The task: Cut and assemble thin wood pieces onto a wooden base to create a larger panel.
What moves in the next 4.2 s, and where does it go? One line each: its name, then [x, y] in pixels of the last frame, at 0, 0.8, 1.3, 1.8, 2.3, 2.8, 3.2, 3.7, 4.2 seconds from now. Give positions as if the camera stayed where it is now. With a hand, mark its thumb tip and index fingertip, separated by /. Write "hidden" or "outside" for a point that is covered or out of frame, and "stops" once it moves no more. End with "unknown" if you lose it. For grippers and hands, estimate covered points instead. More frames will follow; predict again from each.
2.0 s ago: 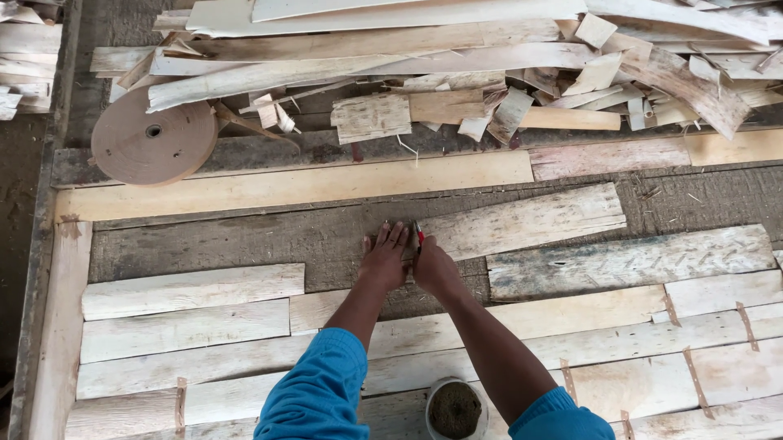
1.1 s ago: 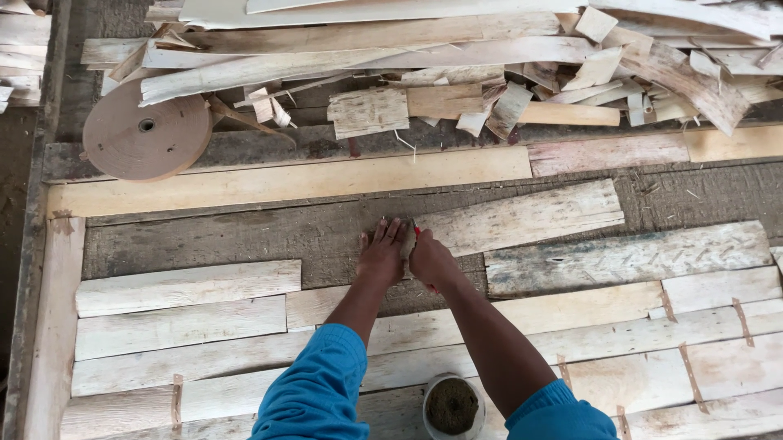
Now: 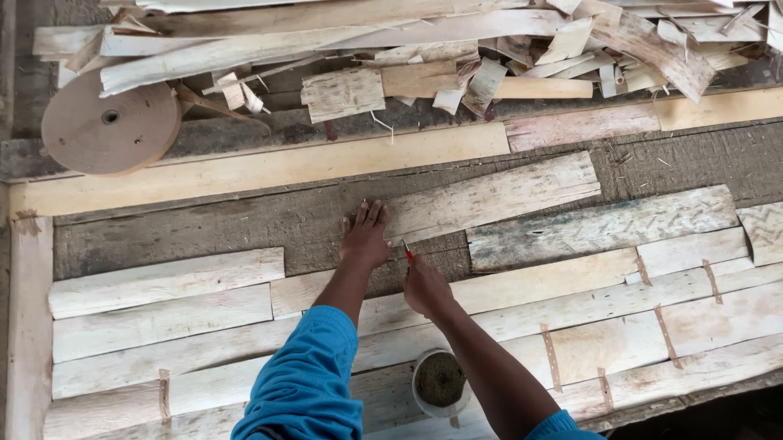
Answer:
red utility knife: [409, 257] [413, 263] [401, 216] [400, 214] [399, 215] [397, 214] [401, 223] [406, 241] [409, 250]
right hand: [408, 275]/[414, 271] [408, 285]/[416, 283] [396, 232]/[405, 231] [393, 232]/[404, 231] [392, 232]/[403, 231] [394, 237]/[403, 232] [401, 243]/[406, 241] [405, 262]/[410, 255] [406, 273]/[413, 265]

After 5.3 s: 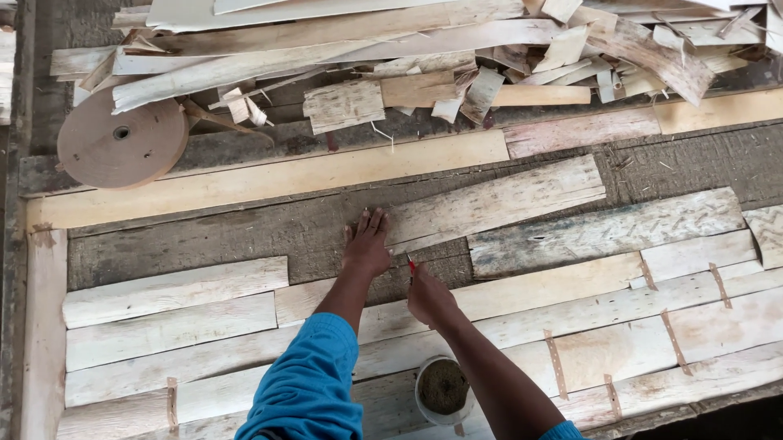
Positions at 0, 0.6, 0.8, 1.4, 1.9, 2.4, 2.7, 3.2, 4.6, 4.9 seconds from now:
red utility knife: [412, 268] [430, 243] [423, 224] [422, 224] [421, 227] [419, 229] [417, 230] [406, 215] [408, 158] [428, 109]
small wood veneer offcut: hidden hidden hidden [375, 246] [361, 234] [358, 234] [358, 234] [362, 233] [367, 169] [369, 110]
left hand: [389, 249]/[385, 217] [363, 237]/[355, 220] [362, 242]/[344, 228] [366, 242]/[358, 240] [368, 250]/[345, 230] [384, 269]/[375, 265] [390, 268]/[385, 262] [366, 252]/[358, 242] [357, 182]/[343, 167] [360, 132]/[348, 111]
right hand: [411, 289]/[416, 282] [421, 259]/[431, 254] [414, 237]/[424, 236] [411, 236]/[421, 234] [411, 240]/[420, 237] [408, 245]/[420, 239] [408, 250]/[422, 240] [398, 233]/[409, 226] [391, 168]/[401, 162] [408, 116]/[420, 111]

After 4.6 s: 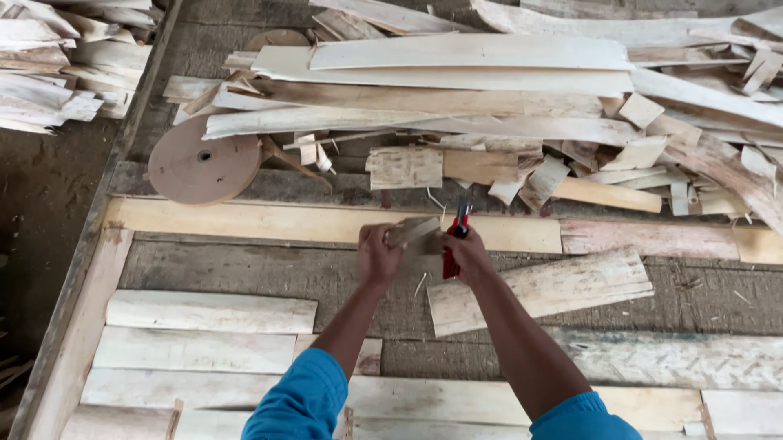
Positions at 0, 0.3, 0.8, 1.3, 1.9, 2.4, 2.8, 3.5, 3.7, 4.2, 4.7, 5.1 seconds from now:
red utility knife: [458, 232] [487, 191] [517, 307] [500, 313] [514, 323] [527, 329] [529, 332] [520, 331] [542, 321] [557, 313] [562, 321] [567, 324]
long speckled wood veneer strip: [540, 292] [540, 292] [539, 293] [540, 295] [541, 296] [519, 308] [513, 305] [438, 306] [435, 304] [438, 300] [435, 306] [437, 310]
small wood veneer offcut: [414, 232] [428, 178] stops
left hand: [402, 245]/[391, 228] [416, 199]/[408, 178] [438, 311]/[435, 283] [418, 284]/[424, 274] [457, 337]/[464, 290] [405, 312]/[422, 283] [389, 310]/[398, 271] [399, 331]/[389, 287] [407, 336]/[408, 288] [406, 323]/[411, 285] [400, 316]/[400, 285] [398, 315]/[396, 283]
right hand: [439, 239]/[450, 234] [465, 194]/[479, 190] [493, 306]/[506, 307] [481, 312]/[492, 317] [496, 317]/[504, 322] [505, 318]/[518, 323] [504, 320]/[521, 323] [498, 324]/[511, 326] [526, 316]/[538, 316] [535, 313]/[548, 314] [540, 318]/[555, 320] [543, 324]/[557, 320]

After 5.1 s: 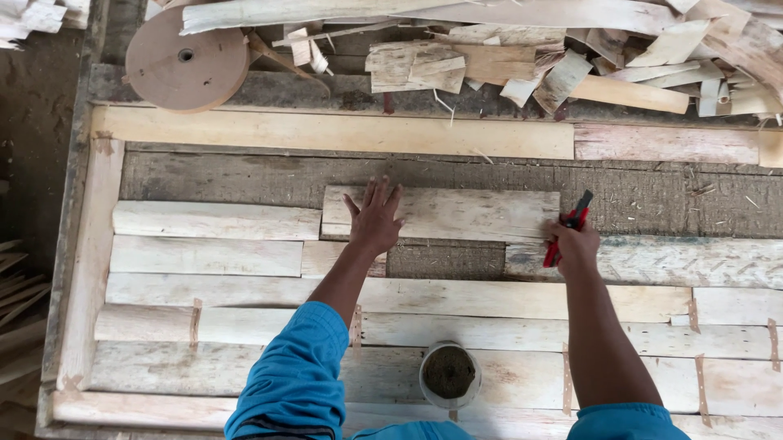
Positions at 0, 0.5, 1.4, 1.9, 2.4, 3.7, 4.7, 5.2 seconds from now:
red utility knife: [570, 224] [592, 238] [584, 288] [626, 285] [649, 263] [625, 264] [650, 255] [662, 241]
long speckled wood veneer strip: [440, 214] [457, 219] [449, 245] [497, 248] [527, 235] [503, 250] [507, 242] [510, 236]
left hand: [402, 218]/[399, 188] [351, 218]/[332, 195] [324, 240]/[323, 222] [372, 250]/[371, 233] [398, 252]/[395, 233] [381, 264]/[382, 253] [478, 271]/[481, 229] [483, 267]/[485, 227]
right hand: [546, 224]/[560, 221] [571, 231]/[579, 226] [563, 280]/[583, 266] [602, 284]/[621, 272] [631, 256]/[642, 253] [608, 270]/[621, 261] [627, 251]/[634, 243] [640, 238]/[647, 231]

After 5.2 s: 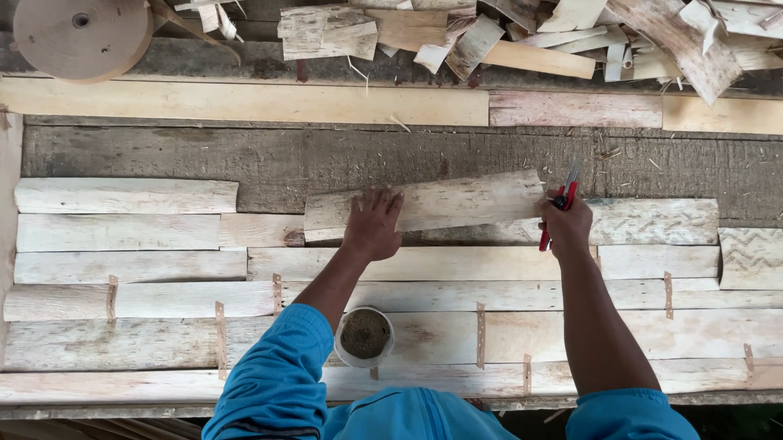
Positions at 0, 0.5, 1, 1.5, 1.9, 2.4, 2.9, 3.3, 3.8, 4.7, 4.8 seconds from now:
red utility knife: [560, 204] [552, 233] [550, 237] [546, 233] [551, 235] [550, 239] [549, 236] [546, 238] [443, 236] [424, 218] [423, 218]
long speckled wood veneer strip: [423, 204] [422, 224] stops
left hand: [398, 235]/[401, 197] [396, 249]/[404, 213] [398, 250]/[403, 213] [390, 240]/[396, 206] [398, 235]/[399, 207] [401, 254]/[402, 212] [401, 252]/[401, 211] [401, 248]/[400, 210] [403, 248]/[400, 209] [401, 249]/[405, 213] [401, 248]/[405, 213]
right hand: [541, 202]/[549, 195] [534, 232]/[540, 227] [531, 236]/[536, 230] [528, 233]/[533, 229] [534, 232]/[539, 228] [531, 241]/[535, 234] [530, 238]/[535, 233] [527, 237]/[533, 232] [432, 239]/[440, 243] [415, 227]/[424, 233] [415, 228]/[423, 233]

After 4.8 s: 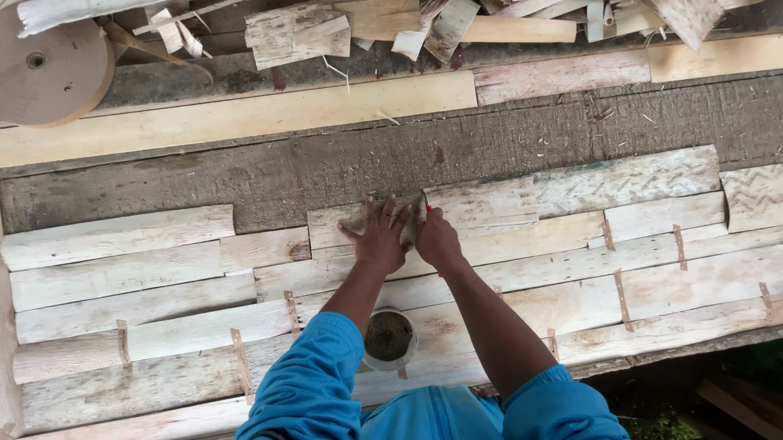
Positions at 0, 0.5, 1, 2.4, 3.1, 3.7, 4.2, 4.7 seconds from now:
red utility knife: [427, 210] [428, 223] [431, 245] [452, 250] [418, 194] [388, 164] stops
long speckled wood veneer strip: [422, 216] [422, 218] [422, 219] [419, 219] [376, 161] stops
left hand: [410, 245]/[408, 209] [409, 244]/[407, 209] [409, 243]/[407, 209] [413, 235]/[408, 193] [356, 153]/[365, 135] [372, 179]/[372, 148] [372, 178]/[372, 147] [378, 183]/[373, 147]
right hand: [420, 222]/[429, 226] [420, 236]/[428, 239] [425, 259]/[431, 262] [443, 235]/[445, 240] [403, 196]/[409, 200] [381, 176]/[394, 177] [382, 174]/[393, 171] [379, 171]/[392, 171]

